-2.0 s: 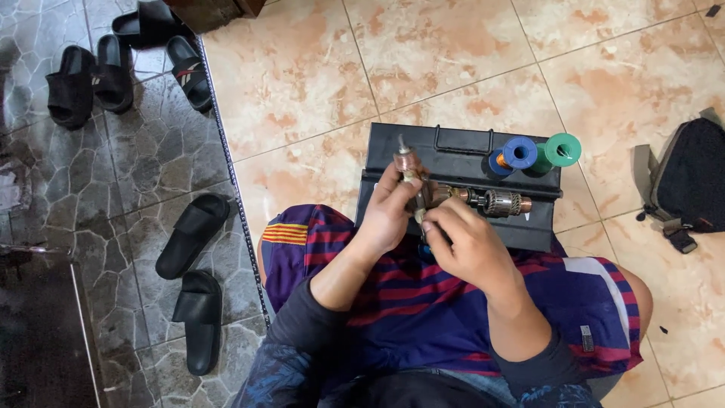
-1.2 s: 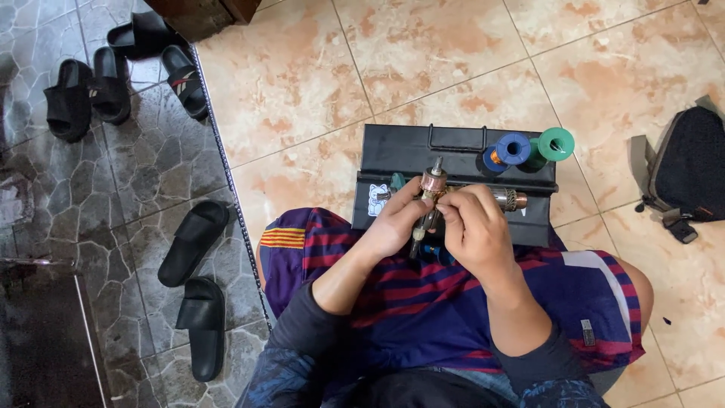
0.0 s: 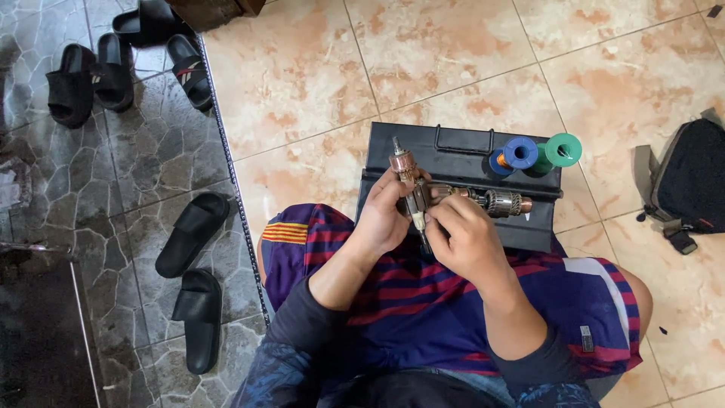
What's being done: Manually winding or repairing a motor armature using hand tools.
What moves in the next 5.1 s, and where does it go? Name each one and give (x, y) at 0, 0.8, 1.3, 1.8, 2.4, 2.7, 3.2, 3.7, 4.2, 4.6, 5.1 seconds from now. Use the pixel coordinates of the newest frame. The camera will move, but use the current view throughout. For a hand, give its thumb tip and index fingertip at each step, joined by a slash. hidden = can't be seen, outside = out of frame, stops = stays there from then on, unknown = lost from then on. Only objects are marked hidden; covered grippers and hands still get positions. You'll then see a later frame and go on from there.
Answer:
motor armature with copper commutator: (411, 193) (427, 199) (434, 203) (431, 206) (417, 197) (416, 196) (415, 189) (426, 194) (430, 199) (434, 203) (430, 205)
left hand: (410, 185)/(416, 173) (429, 180)/(434, 187) (440, 191)/(449, 193) (439, 205)/(448, 195) (420, 192)/(428, 179) (420, 189)/(429, 176) (408, 176)/(419, 169) (425, 183)/(435, 175) (431, 182)/(441, 185) (438, 195)/(451, 191) (438, 208)/(450, 194)
right hand: (430, 212)/(429, 220) (444, 214)/(442, 216) (450, 203)/(448, 203) (446, 199)/(451, 199) (438, 205)/(436, 208) (436, 207)/(434, 210) (431, 210)/(434, 213) (438, 216)/(439, 216) (442, 212)/(443, 211) (447, 204)/(449, 202) (442, 199)/(447, 199)

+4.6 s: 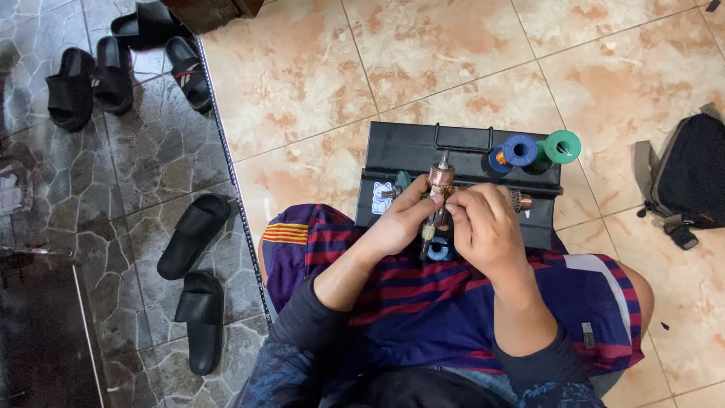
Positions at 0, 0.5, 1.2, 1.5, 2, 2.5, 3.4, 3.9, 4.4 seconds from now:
motor armature with copper commutator: (435, 203) (430, 206) (412, 194) (409, 191) (422, 190) (429, 198) (434, 204) (425, 204) (412, 194)
left hand: (439, 195)/(451, 192) (439, 208)/(451, 195) (413, 189)/(418, 176) (409, 186)/(413, 173) (422, 183)/(429, 172) (430, 189)/(436, 184) (440, 196)/(449, 187) (436, 202)/(440, 190) (415, 189)/(422, 175)
right hand: (448, 204)/(450, 202) (443, 199)/(448, 200) (427, 211)/(429, 210) (426, 211)/(428, 214) (429, 215)/(432, 214) (440, 214)/(441, 210) (447, 203)/(449, 199) (441, 199)/(444, 200) (428, 206)/(428, 203)

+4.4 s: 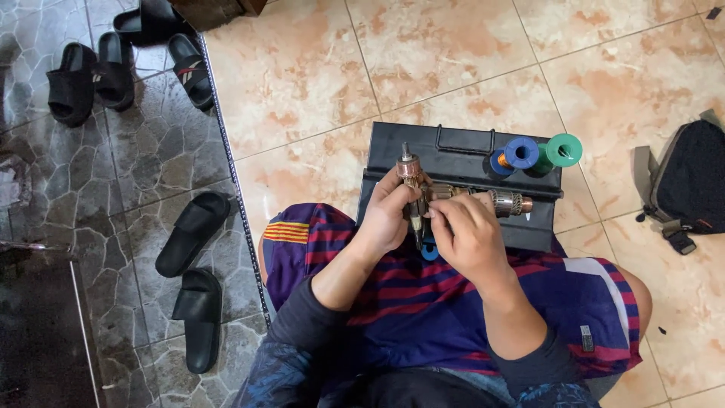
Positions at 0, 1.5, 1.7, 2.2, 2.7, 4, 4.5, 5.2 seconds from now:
motor armature with copper commutator: (413, 195) (435, 204) (434, 207) (427, 205) (415, 197) (416, 200) (414, 191) (427, 193)
left hand: (417, 190)/(423, 176) (441, 188)/(446, 191) (438, 190)/(445, 193) (436, 201)/(445, 192) (418, 191)/(426, 180) (417, 191)/(423, 183) (413, 176)/(421, 167) (430, 186)/(434, 180)
right hand: (430, 207)/(430, 205) (444, 202)/(446, 199) (447, 198)/(447, 196) (437, 200)/(446, 196) (429, 205)/(433, 200) (435, 205)/(433, 202) (430, 210)/(430, 209) (443, 212)/(441, 214)

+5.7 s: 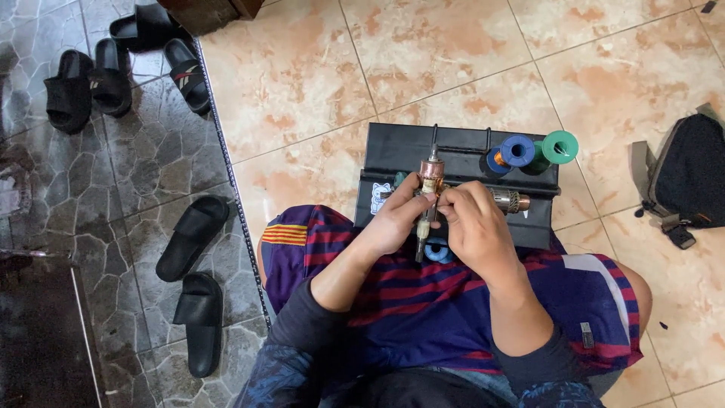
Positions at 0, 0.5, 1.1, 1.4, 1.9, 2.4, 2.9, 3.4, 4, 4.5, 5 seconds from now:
motor armature with copper commutator: (427, 201) (428, 205) (415, 201) (412, 197) (409, 193) (410, 191) (422, 196) (426, 203) (420, 209) (409, 197) (411, 194)
left hand: (436, 192)/(440, 189) (436, 199)/(440, 198) (423, 196)/(429, 190) (416, 193)/(422, 183) (406, 185)/(411, 172) (406, 180)/(412, 167) (424, 187)/(433, 180) (433, 194)/(438, 197) (428, 207)/(437, 196) (412, 189)/(419, 179) (409, 186)/(414, 175)
right hand: (443, 204)/(441, 203) (441, 201)/(445, 200) (432, 210)/(432, 209) (427, 211)/(426, 209) (428, 211)/(427, 212) (425, 210)/(425, 212) (434, 217)/(434, 217) (443, 205)/(441, 204) (434, 205)/(436, 202) (424, 211)/(424, 206) (427, 213)/(428, 212)

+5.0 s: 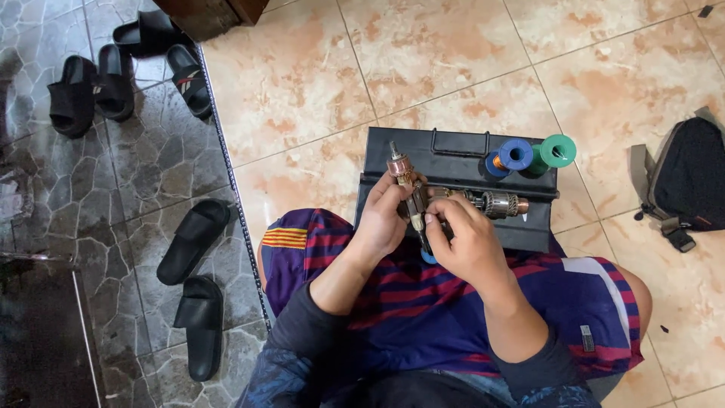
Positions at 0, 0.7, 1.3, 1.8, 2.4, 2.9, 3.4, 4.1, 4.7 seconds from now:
motor armature with copper commutator: (410, 195) (418, 195) (424, 205) (427, 208) (413, 201) (407, 195) (411, 196) (427, 208) (416, 202)
left hand: (409, 187)/(414, 176) (418, 188)/(424, 174) (429, 200)/(440, 192) (427, 202)/(438, 197) (416, 194)/(422, 186) (402, 186)/(407, 173) (413, 190)/(417, 175) (426, 201)/(441, 195) (420, 198)/(427, 189)
right hand: (426, 214)/(428, 213) (432, 216)/(431, 216) (440, 207)/(438, 208) (443, 205)/(444, 206) (426, 210)/(428, 208) (422, 214)/(422, 214) (425, 220)/(424, 218) (442, 205)/(442, 208) (432, 208)/(432, 206)

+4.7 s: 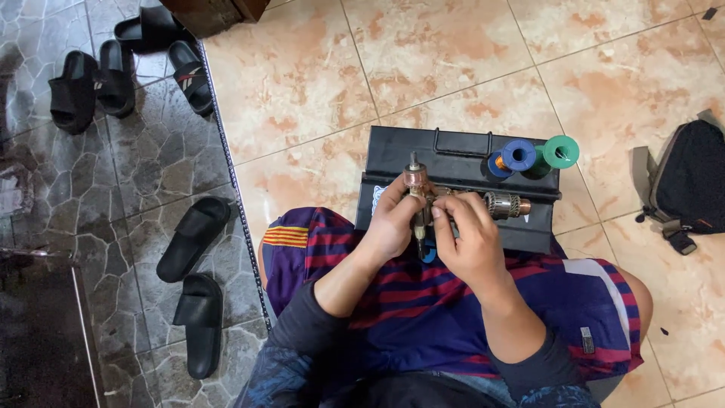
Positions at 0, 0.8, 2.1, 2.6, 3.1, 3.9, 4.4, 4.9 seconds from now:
left hand: (421, 198)/(429, 188) (404, 184)/(410, 172) (429, 196)/(442, 194) (424, 200)/(430, 191) (412, 192)/(418, 180) (408, 178)/(415, 166) (428, 187)/(436, 181) (434, 195)/(441, 197)

